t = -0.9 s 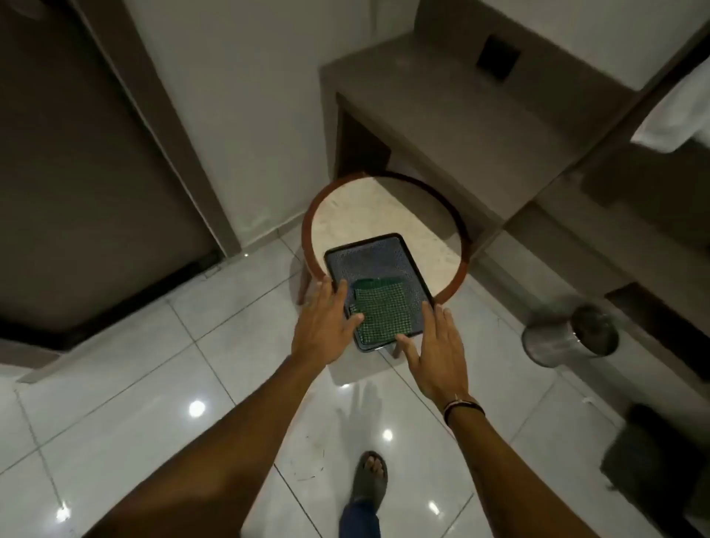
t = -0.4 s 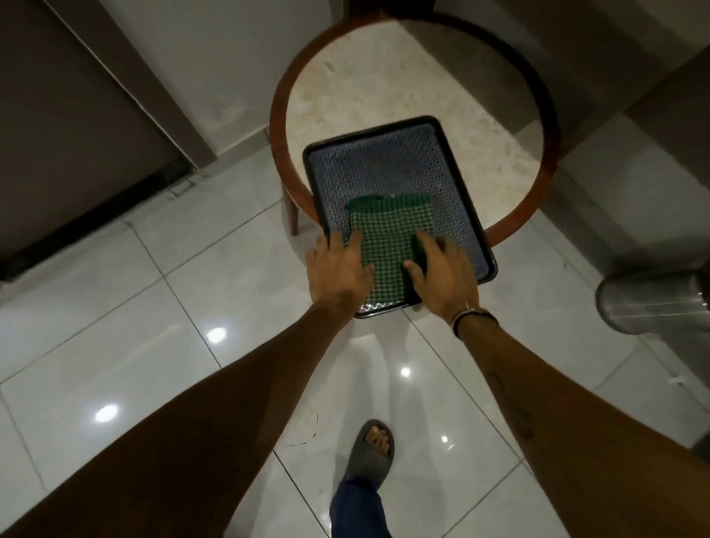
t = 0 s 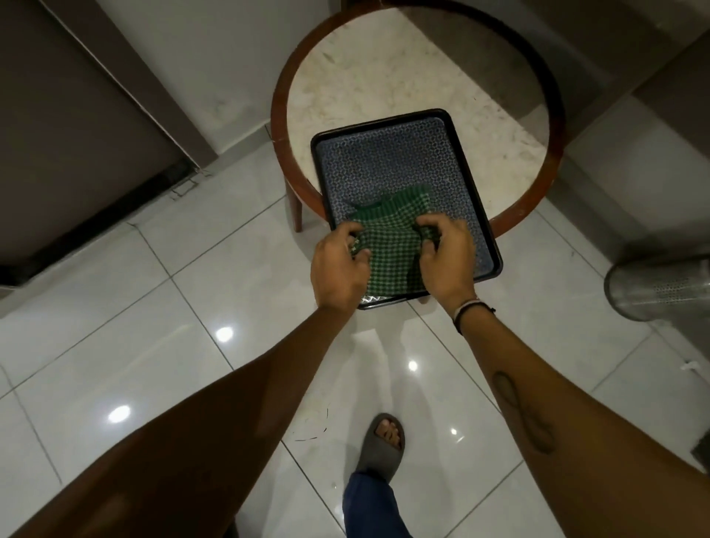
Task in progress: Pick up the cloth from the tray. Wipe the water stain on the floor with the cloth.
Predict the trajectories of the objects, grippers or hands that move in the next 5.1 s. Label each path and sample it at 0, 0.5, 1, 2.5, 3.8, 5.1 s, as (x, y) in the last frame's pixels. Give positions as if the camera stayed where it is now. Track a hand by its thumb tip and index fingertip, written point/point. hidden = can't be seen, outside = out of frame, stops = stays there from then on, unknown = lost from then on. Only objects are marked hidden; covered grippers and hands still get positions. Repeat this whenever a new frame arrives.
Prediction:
green checkered cloth: (393, 246) (245, 410) outside (336, 483) (301, 452) (319, 399)
left hand: (365, 249)/(359, 227) (230, 382)/(235, 349) outside (271, 463)/(271, 434) (267, 455)/(257, 409) (264, 463)/(257, 408)
right hand: (434, 247)/(422, 225) (316, 398)/(311, 366) outside (328, 473)/(351, 455) (291, 448)/(310, 425) (314, 384)/(337, 377)

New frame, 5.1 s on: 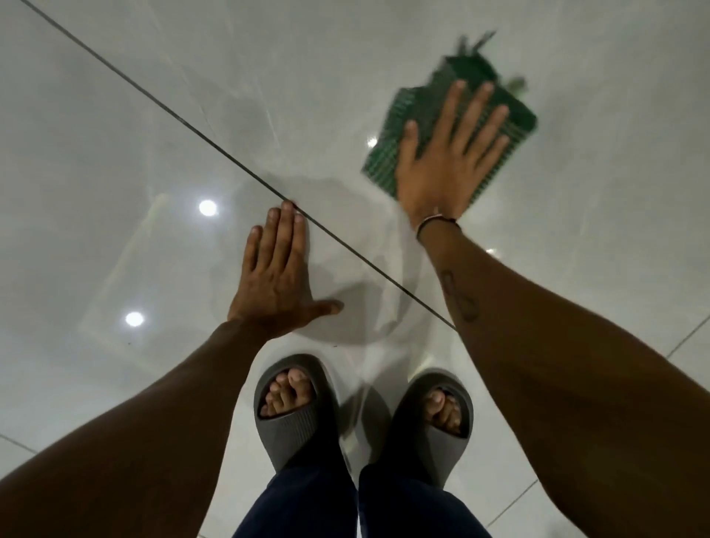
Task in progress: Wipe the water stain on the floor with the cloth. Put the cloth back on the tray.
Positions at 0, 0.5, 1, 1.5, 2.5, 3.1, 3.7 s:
green checkered cloth: (449, 133) (514, 177) (409, 233) (299, 257) (523, 188) (419, 270) hidden
left hand: (345, 306)/(295, 212) (344, 306)/(294, 212) (309, 291)/(223, 217) (276, 305)/(184, 238) (373, 249)/(333, 196) (404, 266)/(393, 255) unknown
right hand: (414, 118)/(465, 88) (487, 156)/(543, 139) (375, 250)/(388, 194) (276, 291)/(264, 237) (492, 174)/(536, 156) (444, 274)/(449, 271) unknown

